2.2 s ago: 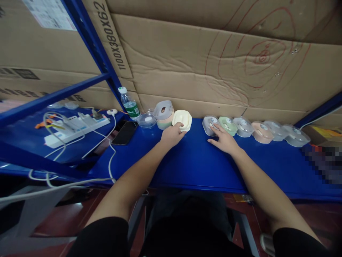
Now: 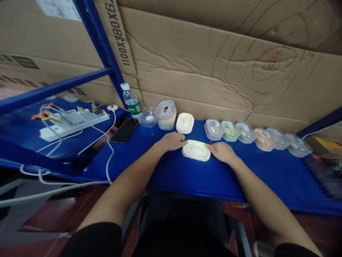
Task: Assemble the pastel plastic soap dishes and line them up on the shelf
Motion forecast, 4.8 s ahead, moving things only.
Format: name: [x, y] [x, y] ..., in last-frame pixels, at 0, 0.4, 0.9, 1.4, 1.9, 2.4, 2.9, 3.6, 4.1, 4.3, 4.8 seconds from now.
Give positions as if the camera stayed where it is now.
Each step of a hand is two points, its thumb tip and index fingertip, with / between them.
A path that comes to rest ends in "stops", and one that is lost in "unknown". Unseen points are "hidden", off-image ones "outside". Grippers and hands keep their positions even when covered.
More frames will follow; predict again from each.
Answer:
lavender slotted soap tray: [166, 109] [167, 110] [164, 103] [199, 129] [201, 136] [197, 149] stops
clear soap dish lid: [148, 117] [148, 117] [148, 117] [148, 117] [148, 117] [148, 117] [148, 117] [149, 116] [151, 117] [149, 117] [196, 129]
left hand: [186, 142]/[181, 145] [169, 119]/[167, 113] [164, 114]/[161, 113] [186, 127]/[184, 122] [192, 133]/[185, 140] [190, 143]/[179, 148] [193, 142]/[182, 149] [153, 113]/[151, 115] [154, 120]/[149, 119] [148, 114]/[144, 113] [185, 119]/[182, 125]
right hand: [205, 145]/[212, 154] [206, 145]/[213, 155] [205, 147]/[213, 155] [211, 143]/[211, 137] [218, 135]/[212, 134] [206, 146]/[202, 141] [208, 165]/[203, 145] [207, 163]/[202, 144] [207, 163]/[202, 145] [207, 163]/[202, 145] [208, 151]/[212, 128]

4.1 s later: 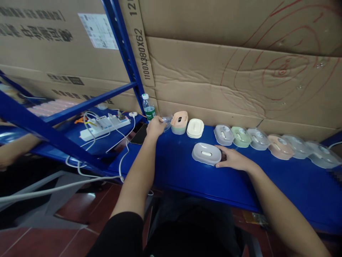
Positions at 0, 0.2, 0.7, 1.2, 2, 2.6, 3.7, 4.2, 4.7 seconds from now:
clear soap dish lid: [166, 121] [165, 122] [205, 131] [210, 147] [208, 150] [209, 151] [213, 153] [212, 152] [212, 150]
left hand: [167, 125]/[163, 123] [162, 119]/[159, 118] [195, 123]/[193, 129] [203, 137]/[200, 146] [203, 141]/[197, 149] [205, 142]/[199, 148] [204, 152]/[201, 148] [200, 157]/[198, 151] [200, 152]/[201, 147]
right hand: [217, 166]/[212, 149] [217, 167]/[212, 149] [218, 155]/[222, 133] [217, 158]/[217, 140] [215, 164]/[214, 150] [217, 165]/[213, 147] [224, 169]/[219, 148] [223, 167]/[216, 148] [221, 167]/[220, 149]

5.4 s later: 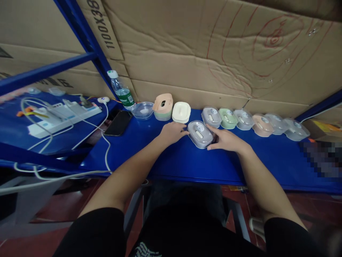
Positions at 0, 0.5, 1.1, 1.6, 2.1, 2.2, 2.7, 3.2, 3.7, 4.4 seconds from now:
cream soap dish base: [200, 136] [198, 129] [198, 126] [196, 125] stops
lavender slotted soap tray: [200, 135] [198, 129] [198, 125] [196, 124] stops
clear soap dish lid: [200, 132] [198, 126] [198, 123] [196, 122] stops
cream soap dish base: [181, 112] [181, 112] [181, 112] [181, 111] [180, 113] [180, 114] [180, 119] [187, 145] [189, 146] [194, 148]
left hand: [188, 133]/[186, 131] [190, 135]/[193, 126] [192, 135]/[191, 124] [185, 123]/[184, 117] [180, 126]/[182, 121] [181, 127]/[182, 123] [184, 131]/[181, 128] [190, 132]/[189, 128] [165, 113]/[161, 106] [161, 108]/[156, 104]
right hand: [207, 149]/[205, 124] [203, 139]/[202, 124] [204, 134]/[204, 123] [202, 133]/[203, 122] [200, 139]/[198, 125] [201, 139]/[198, 126] [201, 137]/[199, 124] [204, 132]/[203, 122] [201, 145]/[193, 144] [200, 142]/[196, 136]

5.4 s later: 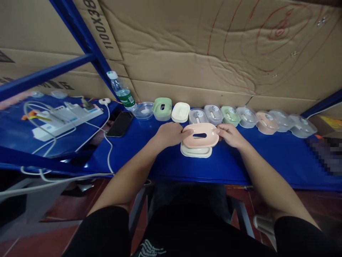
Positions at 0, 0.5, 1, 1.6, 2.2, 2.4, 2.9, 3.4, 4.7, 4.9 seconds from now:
pink slotted soap tray: [200, 136] [197, 145] stops
clear soap dish lid: [143, 110] [143, 110] [143, 110] [143, 110] [143, 110] [143, 110] [144, 107] [142, 107] [196, 142] [195, 143]
left hand: [191, 131]/[179, 141] [193, 143]/[180, 145] [166, 113]/[162, 108] [165, 115]/[165, 113] [155, 106]/[153, 105] [168, 120]/[166, 114] [158, 115]/[152, 104] [143, 111]/[141, 106] [192, 134]/[182, 141] [191, 135]/[182, 141]
right hand: [213, 130]/[220, 138] [204, 142]/[217, 144] [204, 141]/[216, 145] [204, 142]/[216, 145] [204, 141]/[216, 145] [204, 140]/[216, 145] [205, 140]/[215, 145] [204, 141]/[216, 145] [209, 155]/[205, 137] [209, 155]/[205, 136]

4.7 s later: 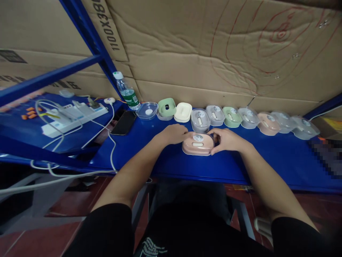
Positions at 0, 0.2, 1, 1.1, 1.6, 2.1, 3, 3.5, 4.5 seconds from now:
cream soap dish base: [198, 146] [198, 146] [197, 146] [197, 145] [196, 144] [196, 145] [224, 141] [259, 138] [259, 138]
pink slotted soap tray: [198, 144] [198, 144] [197, 144] [197, 144] [196, 144] [195, 144] [225, 140] [260, 137] [260, 137]
clear soap dish lid: [198, 141] [197, 141] [197, 141] [197, 141] [196, 141] [197, 141] [226, 137] [261, 134] [261, 134]
cream soap dish base: [183, 112] [183, 112] [183, 112] [183, 112] [183, 112] [183, 112] [183, 112] [184, 111] [191, 97]
left hand: [194, 133]/[184, 140] [193, 135]/[184, 140] [193, 138]/[187, 138] [192, 139]/[187, 138] [192, 137]/[186, 139] [193, 133]/[186, 136] [174, 114]/[173, 107] [183, 122]/[183, 117] [179, 114]/[177, 109]
right hand: [210, 154]/[207, 136] [210, 154]/[206, 135] [210, 154]/[204, 134] [210, 154]/[205, 135] [209, 154]/[203, 133] [198, 156]/[192, 139] [191, 164]/[189, 156] [216, 139]/[223, 142] [206, 139]/[206, 131]

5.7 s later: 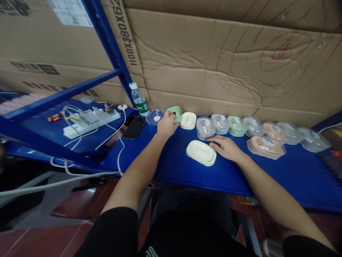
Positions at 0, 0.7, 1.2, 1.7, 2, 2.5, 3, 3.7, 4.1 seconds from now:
green slotted soap tray: [174, 114] [204, 134] [201, 152] stops
clear soap dish lid: [155, 117] [155, 117] [155, 117] [155, 117] [157, 116] [160, 113] [194, 116] [205, 144] [205, 142]
left hand: [178, 125]/[177, 119] [195, 129]/[191, 131] [195, 144]/[185, 148] [177, 122]/[173, 122] [159, 126]/[158, 123] [159, 117]/[156, 115] [184, 112]/[182, 115] [199, 129]/[200, 139] [194, 119]/[203, 130]
right hand: [211, 144]/[206, 141] [213, 142]/[216, 134] [208, 148]/[216, 152] [208, 148]/[208, 146] [208, 149]/[208, 146] [208, 149]/[208, 146] [210, 144]/[209, 130] [212, 164]/[208, 133] [213, 161]/[209, 132]

